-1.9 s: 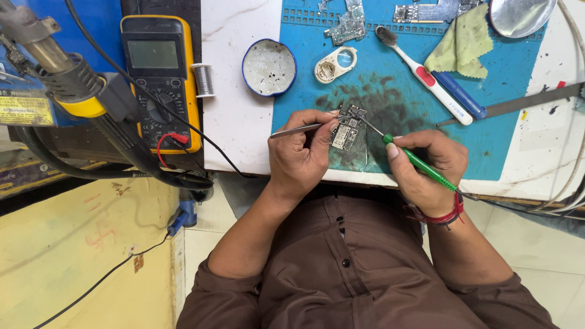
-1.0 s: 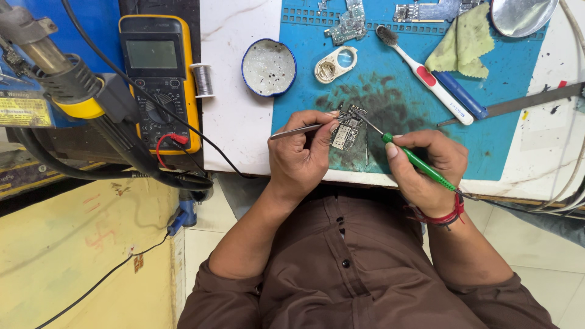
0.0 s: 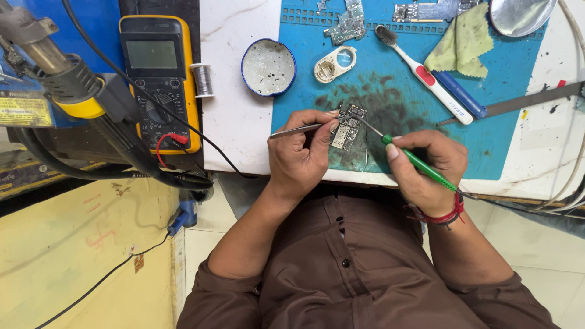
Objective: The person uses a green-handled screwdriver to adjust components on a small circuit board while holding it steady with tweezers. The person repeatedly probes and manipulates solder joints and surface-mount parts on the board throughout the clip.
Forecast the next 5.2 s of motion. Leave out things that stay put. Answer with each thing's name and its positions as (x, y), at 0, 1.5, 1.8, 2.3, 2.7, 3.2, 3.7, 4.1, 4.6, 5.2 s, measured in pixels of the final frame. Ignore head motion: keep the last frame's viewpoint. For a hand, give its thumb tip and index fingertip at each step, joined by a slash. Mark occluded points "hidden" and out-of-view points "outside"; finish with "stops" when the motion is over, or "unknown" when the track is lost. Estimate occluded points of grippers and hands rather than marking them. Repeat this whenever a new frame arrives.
metal tweezers: (306, 128) hidden outside (286, 180) (231, 101) (233, 95) (233, 98) (229, 99) (272, 123) (303, 136)
green-handled screwdriver: (407, 153) (366, 131) (371, 126) (370, 124) (373, 121) (371, 121) (374, 122) (381, 121) (408, 135) (405, 166)
small black circuit board: (347, 128) (340, 135) (343, 128) (340, 124) (337, 122) (335, 123) (336, 123) (343, 120) stops
right hand: (394, 145)/(399, 140) (343, 147)/(350, 116) (345, 139)/(356, 110) (345, 138)/(353, 108) (345, 138)/(355, 109) (343, 139)/(355, 110) (345, 140)/(358, 109) (351, 136)/(365, 108) (401, 137)/(408, 112) (391, 155)/(400, 154)

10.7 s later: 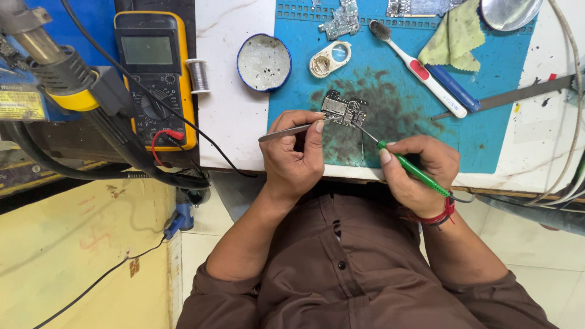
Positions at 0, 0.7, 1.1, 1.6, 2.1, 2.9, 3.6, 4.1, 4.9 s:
metal tweezers: (297, 129) (296, 129) (296, 129) (296, 129) (309, 133) stops
left hand: (319, 120)/(319, 117) (319, 119)/(319, 116) (319, 120)/(319, 116) (319, 120)/(319, 116) (331, 125)/(328, 118) stops

